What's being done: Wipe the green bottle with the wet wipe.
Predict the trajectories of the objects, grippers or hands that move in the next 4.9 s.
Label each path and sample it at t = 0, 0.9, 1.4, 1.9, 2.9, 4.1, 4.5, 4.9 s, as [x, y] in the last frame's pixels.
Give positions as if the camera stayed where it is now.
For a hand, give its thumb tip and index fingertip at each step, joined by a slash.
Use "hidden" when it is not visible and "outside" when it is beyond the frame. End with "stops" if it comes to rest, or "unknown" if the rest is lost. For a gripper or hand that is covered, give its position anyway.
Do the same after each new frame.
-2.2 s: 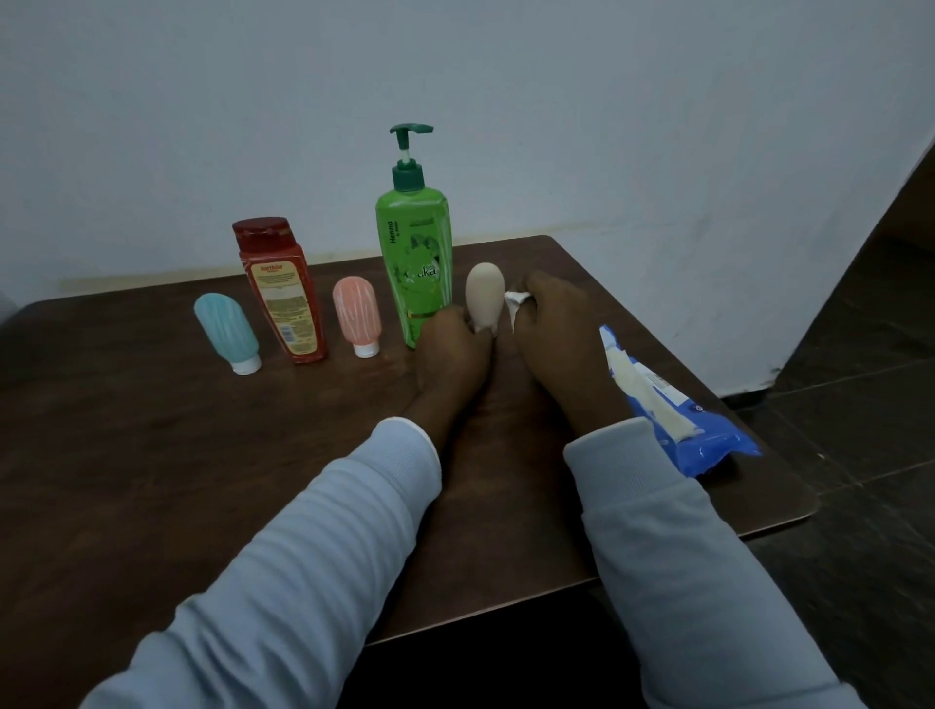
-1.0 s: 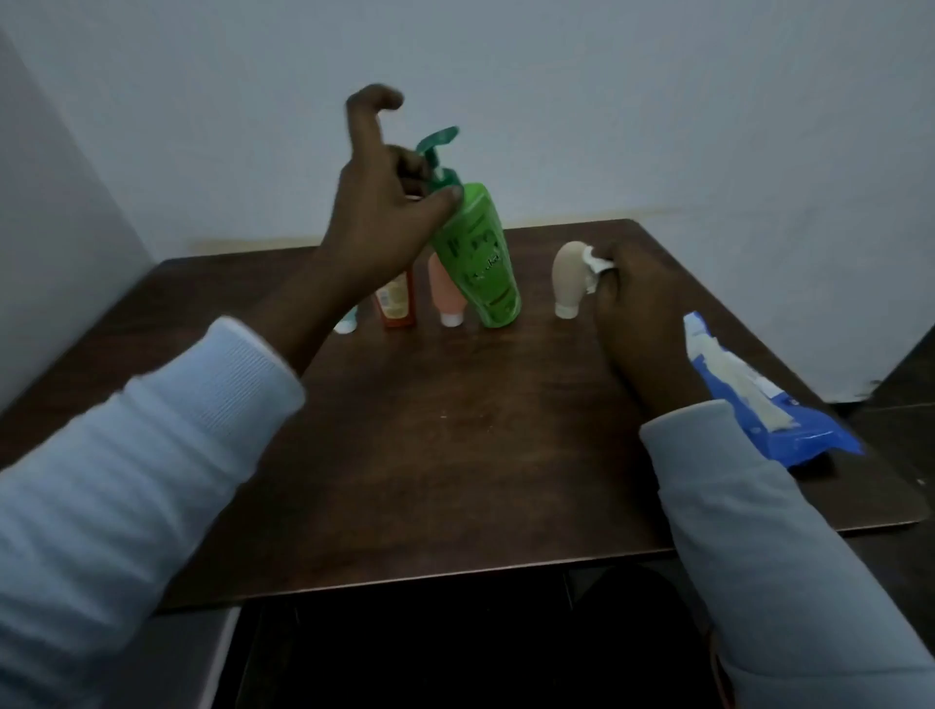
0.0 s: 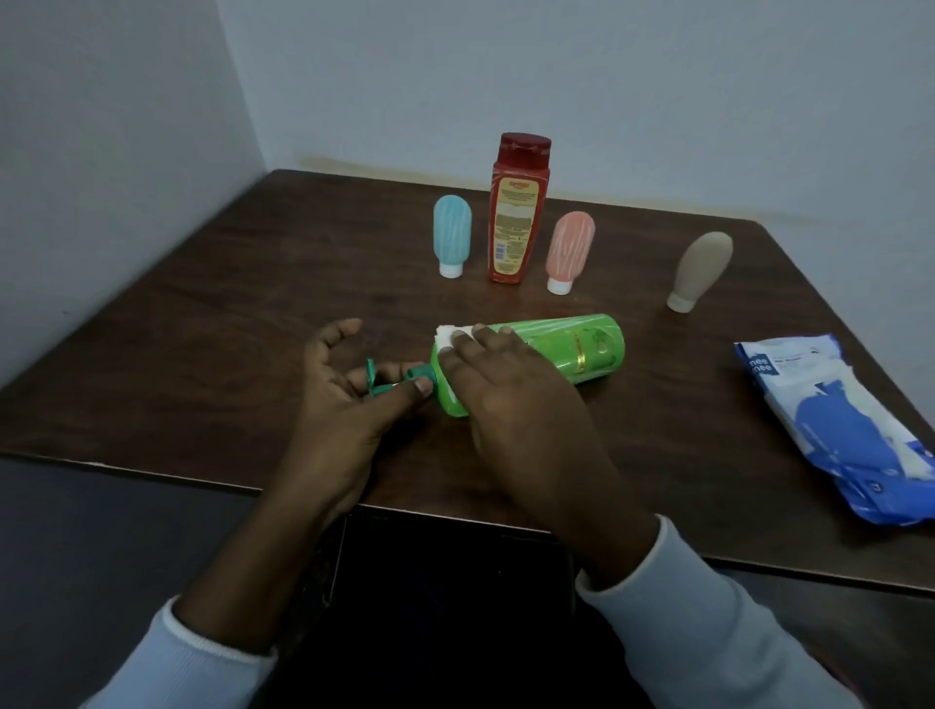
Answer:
green pump bottle: [533, 351] [512, 368] [510, 367] [534, 351] [526, 349] [528, 358] [515, 372] [494, 376]
white wet wipe: [450, 339] [595, 313] [595, 318] [428, 334] [439, 340] [444, 359] [592, 327] [500, 335]
right hand: [484, 391]/[462, 350] [600, 358]/[597, 303] [609, 361]/[595, 295] [463, 373]/[432, 324] [468, 376]/[445, 340] [465, 402]/[451, 362] [609, 334]/[598, 321] [522, 362]/[506, 328]

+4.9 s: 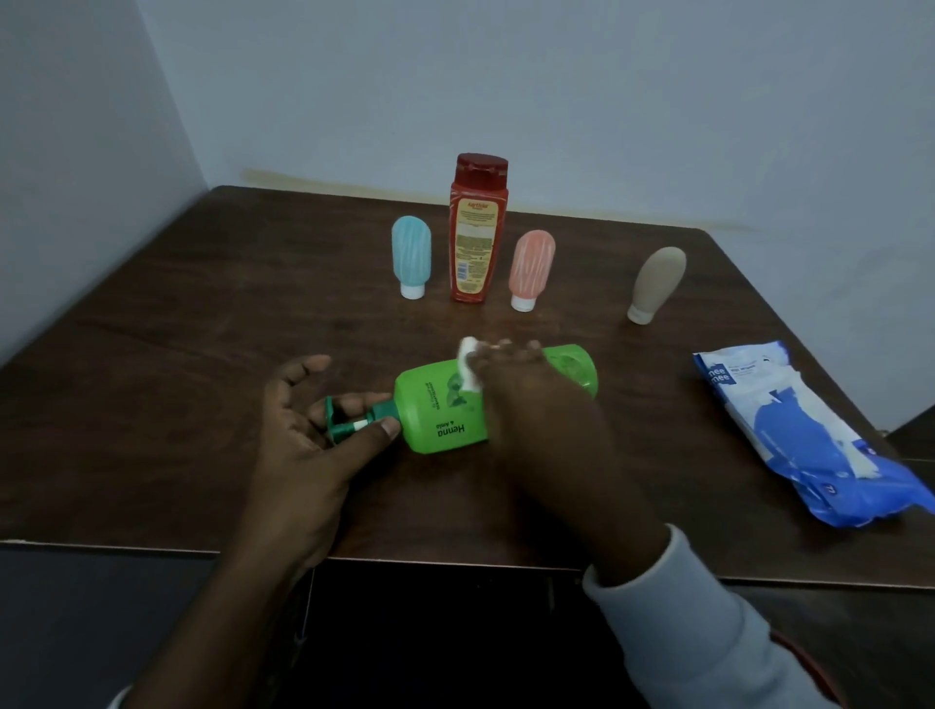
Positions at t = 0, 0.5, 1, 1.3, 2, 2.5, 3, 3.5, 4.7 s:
green pump bottle: [465, 405] [484, 394] [491, 396] [485, 394] [485, 396] [502, 387] [493, 397] [510, 386] [488, 408]
white wet wipe: [469, 361] [587, 366] [576, 349] [602, 377] [562, 377] [421, 399] [594, 378] [438, 408] [511, 366]
left hand: [394, 426]/[333, 360] [393, 421]/[331, 363] [399, 426]/[339, 364] [388, 416]/[334, 366] [395, 416]/[339, 360] [391, 411]/[338, 358] [395, 413]/[342, 359] [401, 415]/[346, 357] [412, 438]/[357, 362]
right hand: [493, 389]/[475, 353] [600, 392]/[588, 356] [594, 365]/[576, 339] [611, 390]/[607, 373] [574, 412]/[560, 397] [424, 440]/[415, 440] [607, 415]/[600, 396] [470, 451]/[452, 430] [519, 401]/[506, 392]

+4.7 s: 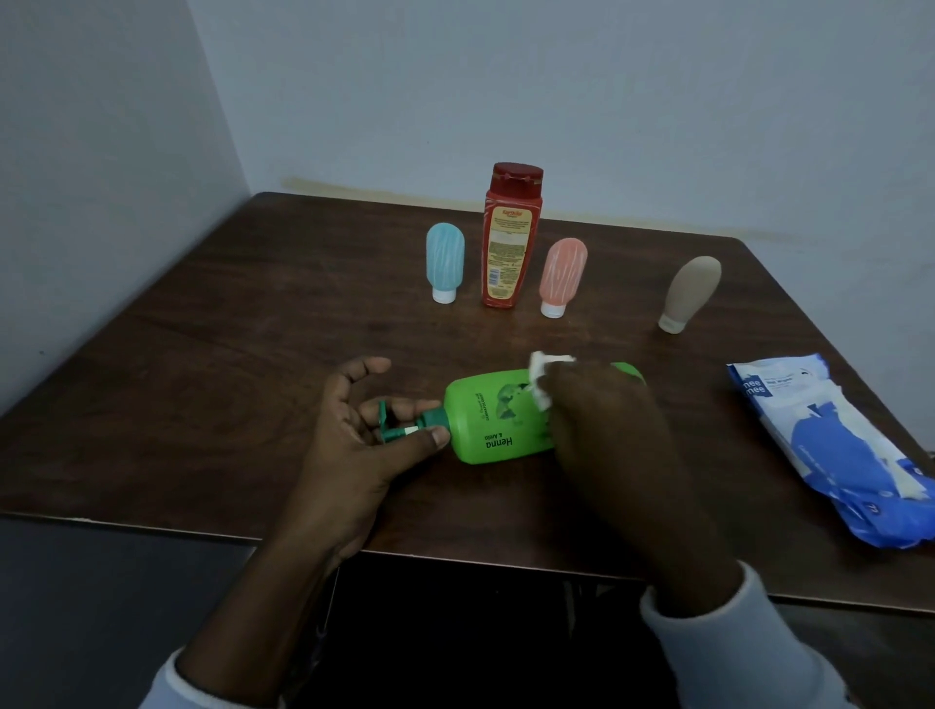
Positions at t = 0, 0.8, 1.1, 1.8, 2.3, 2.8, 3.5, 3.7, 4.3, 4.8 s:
green pump bottle: [519, 414] [490, 424] [521, 420] [545, 395] [566, 369] [520, 395] [556, 382] [515, 404] [510, 413] [567, 386]
white wet wipe: [542, 373] [484, 380] [532, 376] [592, 364] [626, 336] [607, 342] [454, 374] [541, 357] [513, 365] [461, 382]
left hand: [445, 440]/[393, 364] [457, 453]/[396, 369] [447, 449]/[397, 374] [461, 419]/[402, 318] [497, 381]/[388, 214] [431, 387]/[423, 391] [451, 454]/[437, 411] [450, 450]/[439, 410] [457, 454]/[445, 413] [456, 450]/[449, 412]
right hand: [550, 408]/[536, 399] [497, 396]/[481, 377] [552, 384]/[531, 370] [621, 390]/[596, 349] [654, 345]/[633, 335] [636, 354]/[619, 331] [485, 421]/[455, 380] [557, 380]/[537, 330] [536, 382]/[510, 331] [489, 403]/[459, 368]

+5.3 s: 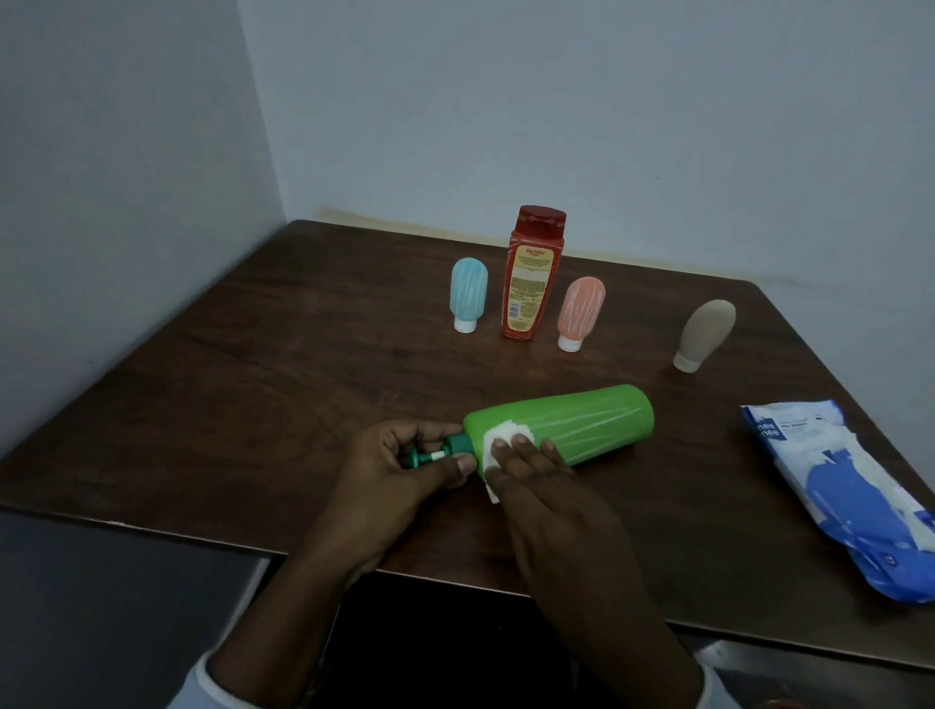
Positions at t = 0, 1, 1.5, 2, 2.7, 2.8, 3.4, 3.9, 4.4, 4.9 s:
green pump bottle: [555, 430] [585, 434] [527, 443] [543, 444] [540, 438] [561, 430] [541, 435] [547, 430] [581, 426] [550, 434]
white wet wipe: [504, 446] [481, 431] [539, 415] [590, 413] [605, 412] [524, 430] [575, 406] [636, 406] [469, 429] [635, 403]
left hand: [469, 465]/[468, 434] [467, 466]/[466, 433] [466, 460]/[463, 435] [463, 459]/[466, 438] [460, 452]/[465, 441] [459, 452]/[466, 441] [458, 447]/[464, 445] [459, 448]/[466, 445] [454, 443]/[469, 447] [466, 459]/[473, 442]
right hand: [516, 495]/[491, 461] [508, 458]/[482, 403] [555, 458]/[532, 394] [617, 445]/[602, 380] [610, 437]/[590, 376] [552, 468]/[521, 411] [597, 488]/[580, 424] [640, 449]/[633, 383] [491, 475]/[464, 433] [653, 451]/[637, 397]

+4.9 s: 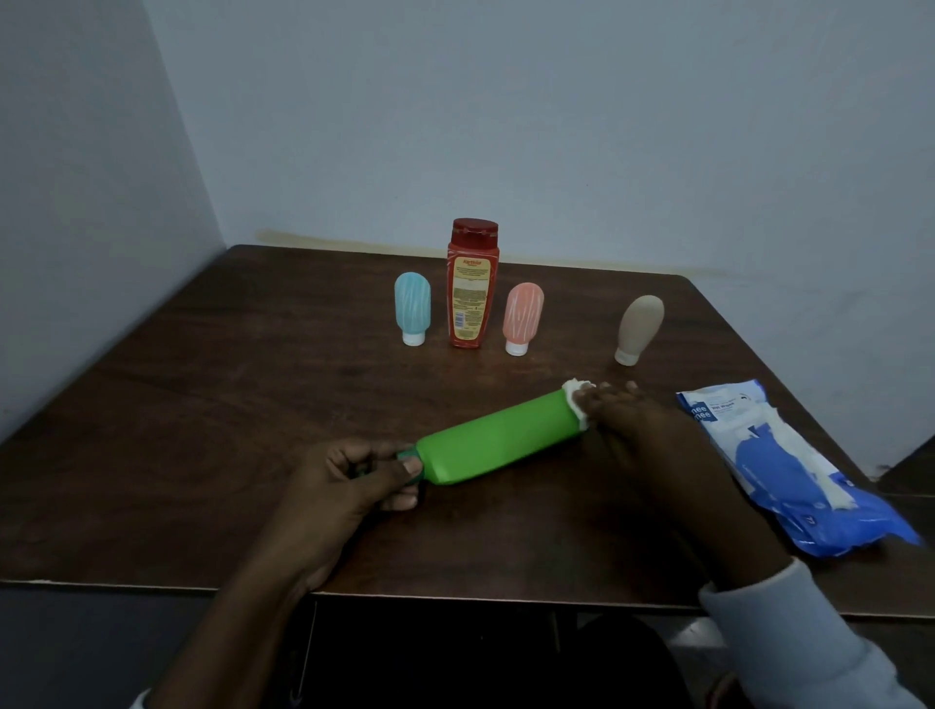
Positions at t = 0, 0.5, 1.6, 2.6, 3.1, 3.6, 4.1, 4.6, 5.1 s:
green pump bottle: [497, 437] [504, 452] [483, 435] [545, 352] [524, 357] [513, 358] [513, 362] stops
white wet wipe: [577, 399] [567, 394] [476, 398] [588, 290] [581, 302] [551, 284] [548, 280] [553, 309] [535, 314]
left hand: [415, 471]/[423, 453] [431, 500]/[423, 462] [443, 466]/[411, 390] [540, 272]/[540, 127] [578, 266]/[518, 126] [533, 268]/[526, 250] [537, 276]/[521, 255] [513, 348]/[516, 329] [509, 355]/[518, 335]
right hand: [597, 443]/[578, 393] [575, 391]/[564, 396] [500, 406]/[472, 378] [576, 293]/[569, 254] [580, 312]/[567, 278] [557, 307]/[546, 271] [554, 291]/[533, 270] [554, 372]/[544, 330] [536, 353]/[522, 314]

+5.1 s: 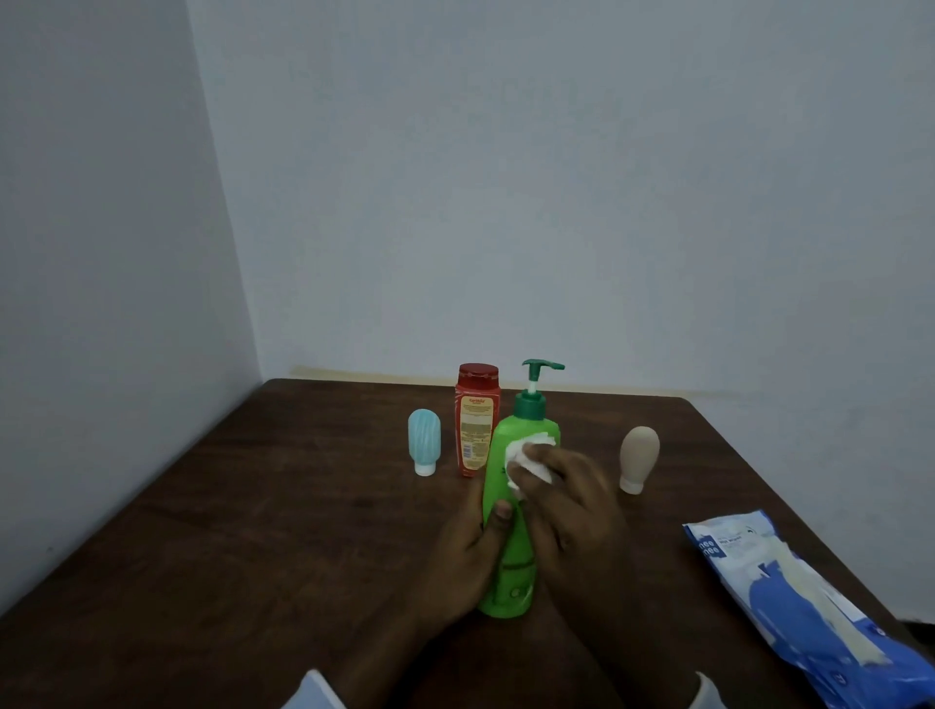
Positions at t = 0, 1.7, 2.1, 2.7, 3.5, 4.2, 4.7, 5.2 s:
green pump bottle: [514, 507] [524, 488] [505, 476] [520, 488] [523, 526] [531, 533] stops
white wet wipe: [527, 459] [582, 470] [551, 472] [550, 455] [650, 499] [572, 405] [539, 397] [664, 501]
left hand: [507, 497]/[516, 474] [523, 446]/[541, 447] [516, 437]/[552, 450] [527, 442]/[543, 434] [559, 535]/[541, 483] [563, 519]/[550, 470] [564, 530]/[554, 482] [552, 591]/[541, 528]
right hand: [530, 496]/[516, 460] [613, 537]/[578, 470] [579, 559]/[533, 489] [618, 536]/[567, 462] [674, 496]/[659, 471] [603, 426]/[578, 419] [577, 410]/[549, 405] [690, 474]/[680, 459]

